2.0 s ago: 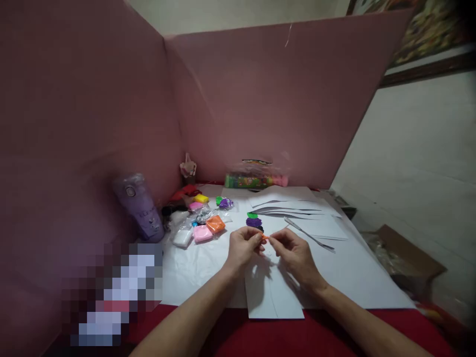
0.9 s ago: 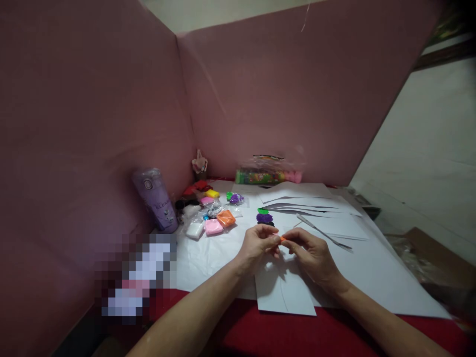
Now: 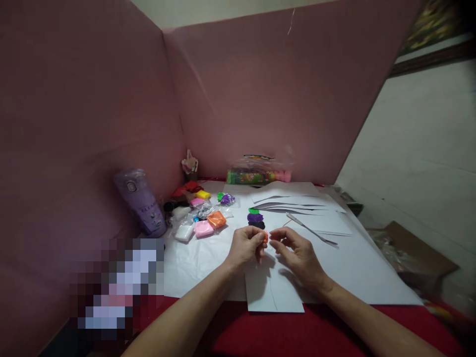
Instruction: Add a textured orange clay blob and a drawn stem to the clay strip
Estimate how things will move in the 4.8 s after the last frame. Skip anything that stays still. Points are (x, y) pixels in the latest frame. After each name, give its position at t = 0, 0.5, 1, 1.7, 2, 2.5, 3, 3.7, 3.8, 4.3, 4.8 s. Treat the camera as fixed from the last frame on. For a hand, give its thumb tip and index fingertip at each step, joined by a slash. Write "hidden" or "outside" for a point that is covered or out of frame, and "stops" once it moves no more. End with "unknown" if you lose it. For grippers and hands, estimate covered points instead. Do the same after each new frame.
left hand: (269, 230)/(266, 238) (274, 233)/(271, 238) (274, 234)/(269, 240) (276, 237)/(270, 243) (273, 230)/(270, 241) (275, 238)/(270, 238) (276, 239)/(271, 239) (277, 242)/(270, 240) (276, 240)/(269, 238) (281, 242)/(275, 246) (275, 237)/(274, 242)

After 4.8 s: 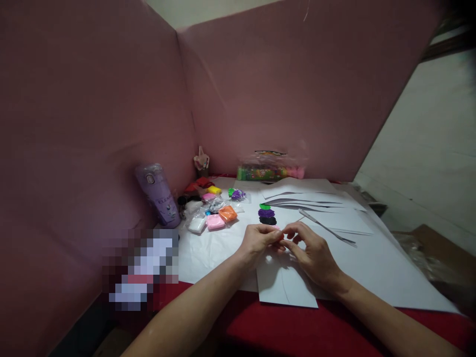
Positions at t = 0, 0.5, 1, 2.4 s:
left hand: (287, 229)/(286, 236) (290, 232)/(282, 233) (289, 232)/(281, 235) (285, 229)/(287, 223)

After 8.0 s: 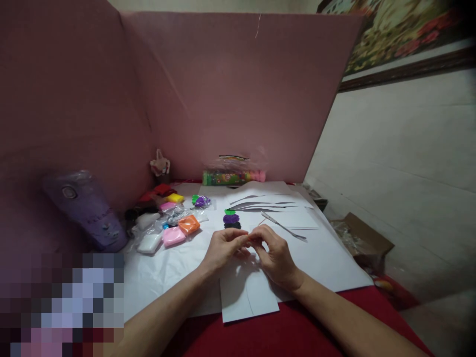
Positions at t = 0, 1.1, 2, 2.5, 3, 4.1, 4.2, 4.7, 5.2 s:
bag of orange clay: (189, 225) (189, 225) (189, 225) (191, 225) (199, 219) (246, 231) (246, 230) (250, 233) (250, 232)
left hand: (252, 235)/(251, 237) (248, 234)/(249, 235) (189, 207)/(193, 206) (192, 223)/(184, 221) (204, 217)/(198, 213) (255, 244)/(244, 245) (254, 247)/(243, 247) (257, 242)/(246, 248) (255, 242)/(248, 248)
right hand: (253, 240)/(250, 243) (252, 239)/(250, 240) (257, 241)/(250, 245) (256, 241)/(249, 245) (252, 243)/(247, 239) (252, 242)/(252, 254) stops

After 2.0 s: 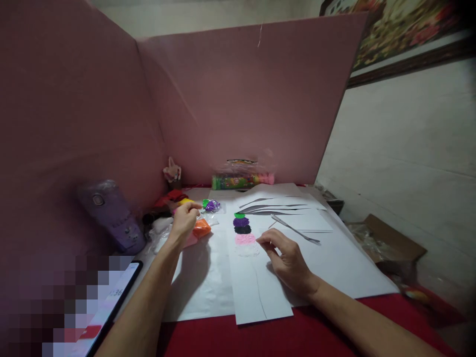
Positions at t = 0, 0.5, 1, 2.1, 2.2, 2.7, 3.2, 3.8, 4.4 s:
bag of orange clay: (202, 228) (202, 229) (210, 222) (256, 234) (256, 233) (260, 236) (260, 235) (264, 237) (259, 232)
left hand: (200, 211)/(204, 210) (203, 227)/(196, 225) (215, 221)/(209, 217) (264, 246)/(254, 248) (265, 250)/(254, 250) (266, 244)/(256, 250) (265, 244)/(258, 251) (264, 244)/(260, 254) (260, 243)/(259, 252)
right hand: (267, 244)/(260, 247) (266, 243)/(260, 247) (262, 246)/(257, 242) (262, 245)/(263, 257) (260, 245)/(261, 257) (262, 247)/(263, 257) (263, 241)/(265, 257) (267, 245)/(272, 262) (264, 246)/(266, 258)

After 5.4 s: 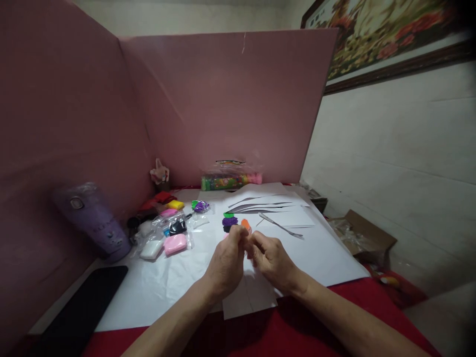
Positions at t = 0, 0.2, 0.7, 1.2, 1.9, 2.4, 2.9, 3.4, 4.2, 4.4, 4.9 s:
bag of orange clay: (245, 227) (246, 226) (242, 228) (247, 232) (248, 233) (249, 234) (253, 233) (255, 239) stops
left hand: (245, 242)/(247, 239) (245, 240)/(246, 238) (240, 250)/(251, 233) (243, 245)/(251, 225) (249, 241)/(255, 223) (236, 231)/(241, 217) (243, 238)/(253, 236) (246, 244)/(247, 254) (240, 236)/(244, 237) (243, 244)/(246, 249) (237, 230)/(235, 230)
right hand: (247, 243)/(251, 255) (248, 242)/(251, 256) (249, 241)/(252, 257) (250, 242)/(253, 259) (249, 235)/(254, 253) (253, 235)/(258, 256) (254, 237)/(257, 254) (252, 248)/(263, 267) (257, 241)/(248, 234) (260, 242)/(248, 232) (264, 240)/(251, 231)

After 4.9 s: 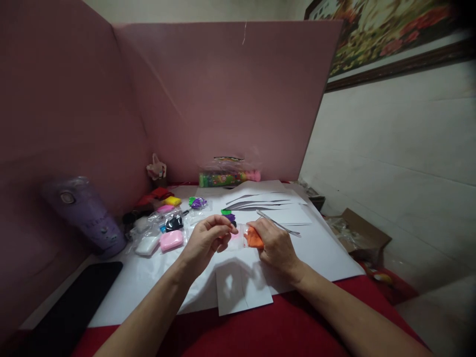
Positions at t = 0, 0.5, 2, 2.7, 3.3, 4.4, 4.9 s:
bag of orange clay: (254, 237) (256, 233) (255, 238) (248, 242) (243, 249) stops
left hand: (233, 227)/(231, 227) (239, 232)/(239, 231) (256, 253)/(257, 235) (242, 234)/(240, 240) (242, 237)/(242, 241) (241, 239)/(244, 243) (241, 237)/(241, 240)
right hand: (260, 237)/(247, 228) (263, 236)/(251, 225) (260, 239)/(250, 229) (249, 236)/(248, 223) (247, 235)/(248, 238) stops

